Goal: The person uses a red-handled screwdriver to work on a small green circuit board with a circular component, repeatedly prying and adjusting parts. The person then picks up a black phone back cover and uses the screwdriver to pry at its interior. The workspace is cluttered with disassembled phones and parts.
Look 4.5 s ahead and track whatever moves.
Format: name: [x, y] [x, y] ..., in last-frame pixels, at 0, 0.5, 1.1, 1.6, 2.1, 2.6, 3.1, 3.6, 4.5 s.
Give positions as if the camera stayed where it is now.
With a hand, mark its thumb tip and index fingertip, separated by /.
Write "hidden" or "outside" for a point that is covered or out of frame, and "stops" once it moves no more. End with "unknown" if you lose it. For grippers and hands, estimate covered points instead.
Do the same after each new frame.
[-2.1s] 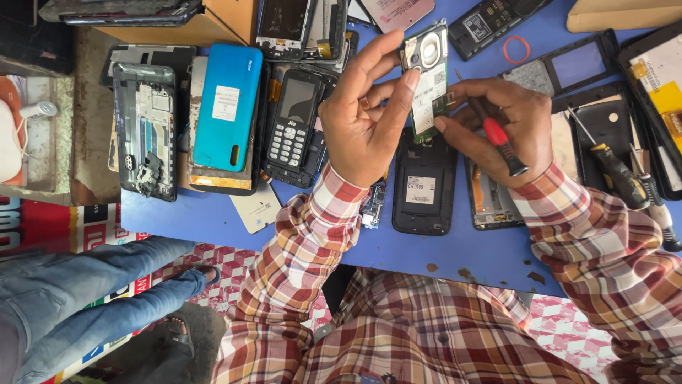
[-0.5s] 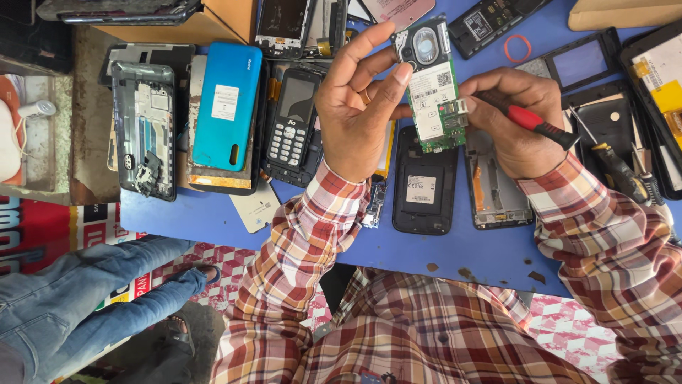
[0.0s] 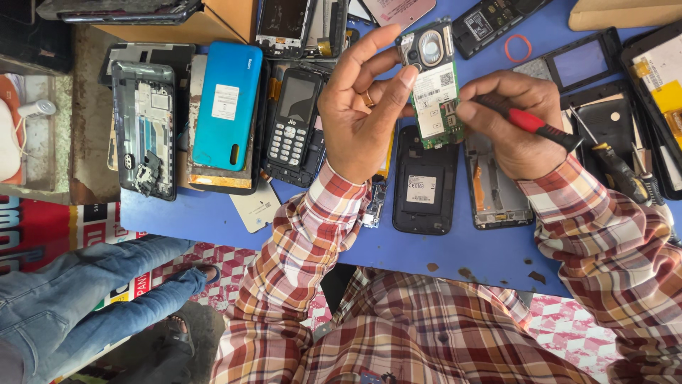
left hand: [409, 79]/[392, 37] [406, 77]/[388, 33] [420, 86]/[405, 43] [411, 80]/[394, 39] [415, 81]/[400, 40] [397, 73]/[381, 31] [397, 74]/[380, 32] [399, 76]/[382, 34] [413, 83]/[395, 40]
right hand: [462, 107]/[462, 102] [468, 103]/[462, 97] [458, 120]/[466, 107] [455, 120]/[457, 105] [451, 130]/[458, 117] [460, 110]/[452, 108] [459, 111]/[452, 106] [458, 109]/[452, 105] [452, 115]/[449, 113]

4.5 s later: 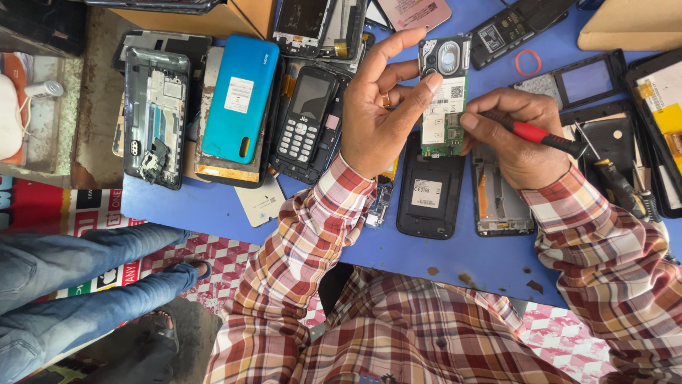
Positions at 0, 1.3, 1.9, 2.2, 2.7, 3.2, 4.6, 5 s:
red-handled screwdriver: [526, 131] [525, 134] [525, 134] [526, 133] [526, 131] [530, 131] [510, 139] [499, 143]
left hand: [435, 85]/[420, 41] [437, 88]/[421, 38] [438, 85]/[421, 41] [433, 84]/[423, 35] [420, 74]/[419, 36] [423, 76]/[415, 37] [443, 88]/[432, 44] [445, 89]/[434, 46]

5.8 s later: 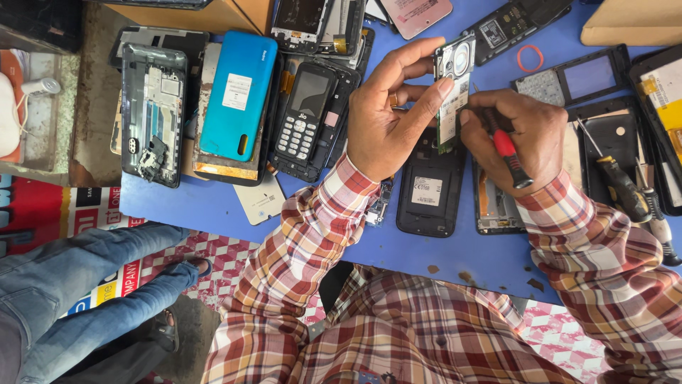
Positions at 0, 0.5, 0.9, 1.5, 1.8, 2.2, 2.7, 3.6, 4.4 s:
left hand: [446, 87]/[435, 44] [431, 77]/[422, 35] [432, 75]/[420, 33] [434, 78]/[422, 35] [437, 80]/[426, 38] [438, 80]/[426, 39] [441, 84]/[430, 39] [447, 90]/[440, 40] [447, 93]/[439, 51]

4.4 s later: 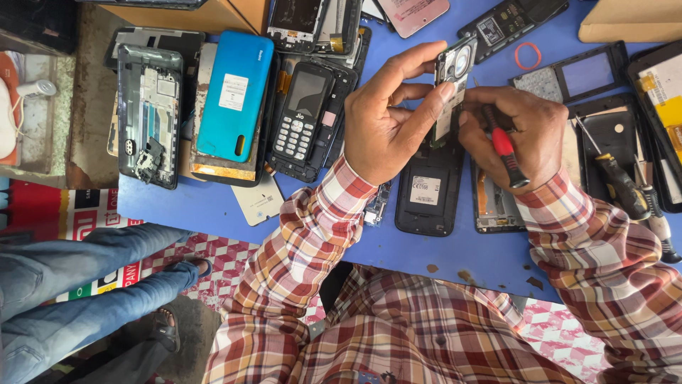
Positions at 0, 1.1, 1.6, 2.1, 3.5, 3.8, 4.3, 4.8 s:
green phone circuit board: [452, 93] [430, 80] [435, 83] [440, 86] [439, 85] [445, 88] [432, 76] [435, 76]
red-handled screwdriver: [501, 141] [517, 135] [530, 131] [528, 132] [530, 129] [535, 124] stops
left hand: [443, 91]/[435, 48] [406, 62]/[400, 22] [415, 68]/[405, 27] [423, 73]/[415, 33] [419, 71]/[411, 31] [425, 76]/[415, 34] [410, 63]/[397, 24] [413, 68]/[400, 27]
right hand: [465, 117]/[471, 96] [463, 114]/[464, 104] [476, 104]/[469, 98] [471, 107]/[469, 101] [469, 110]/[469, 108] [476, 108]/[476, 109] [471, 106]/[470, 107] [476, 103]/[473, 104]

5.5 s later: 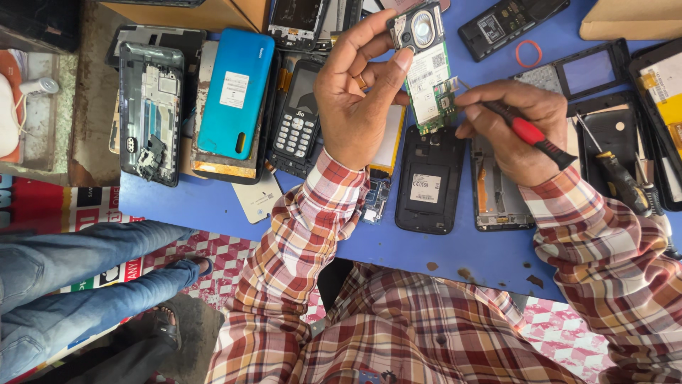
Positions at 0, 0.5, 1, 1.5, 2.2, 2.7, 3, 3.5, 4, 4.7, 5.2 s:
green phone circuit board: [425, 69] [436, 74] [448, 88] [442, 79] [446, 82] [447, 84] [447, 87] [453, 93] [438, 83] [445, 95] [442, 85]
red-handled screwdriver: [524, 129] [528, 120] [532, 122] [542, 120] [548, 119] [547, 118] [547, 118] [543, 117] [532, 123] [523, 134] [522, 137]
left hand: [405, 60]/[389, 20] [415, 68]/[402, 25] [432, 79]/[422, 35] [420, 72]/[408, 25] [423, 72]/[413, 27] [426, 76]/[416, 30] [427, 77]/[417, 31] [440, 85]/[428, 38] [418, 71]/[408, 29] [425, 95]/[417, 38] [428, 100]/[408, 29]
right hand: [473, 107]/[462, 101] [468, 111]/[466, 96] [461, 126]/[469, 113] [485, 103]/[471, 101] [495, 97]/[478, 103] [478, 112]/[477, 108] [478, 108]/[476, 103] [467, 119]/[473, 110] [471, 113]/[464, 104] [453, 129]/[460, 119] [458, 125]/[459, 109]

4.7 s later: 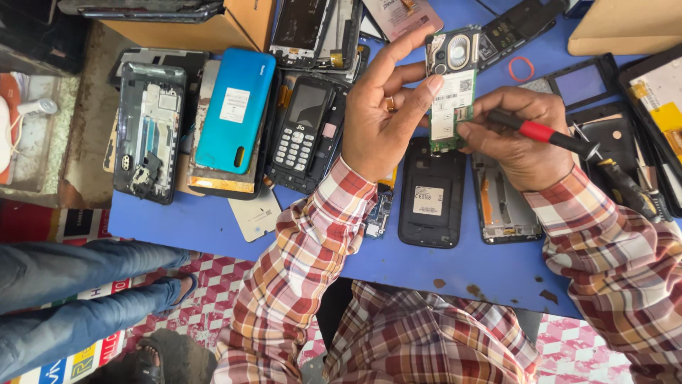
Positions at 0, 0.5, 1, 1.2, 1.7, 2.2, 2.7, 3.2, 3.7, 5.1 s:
green phone circuit board: [452, 91] [449, 81] [435, 71] [422, 63] [412, 60] [418, 61] [416, 60] [417, 64] [414, 62] [432, 66]
red-handled screwdriver: [533, 130] [533, 132] [536, 126] [560, 117] [553, 113] [517, 127] [513, 126] [506, 132] [504, 135] [510, 111]
left hand: [433, 88]/[424, 31] [436, 94]/[414, 24] [426, 81]/[425, 41] [413, 70]/[410, 40] [403, 70]/[397, 32] [410, 70]/[403, 37] [409, 69]/[400, 37] [410, 70]/[401, 33] [406, 69]/[394, 31] [409, 70]/[408, 41]
right hand: [461, 128]/[468, 118] [466, 123]/[466, 107] [484, 98]/[472, 95] [538, 83]/[489, 103] [511, 89]/[520, 98] [482, 110]/[495, 99] [478, 107]/[492, 101] [474, 110]/[486, 104] [474, 114]/[484, 104] [477, 103]/[471, 99]

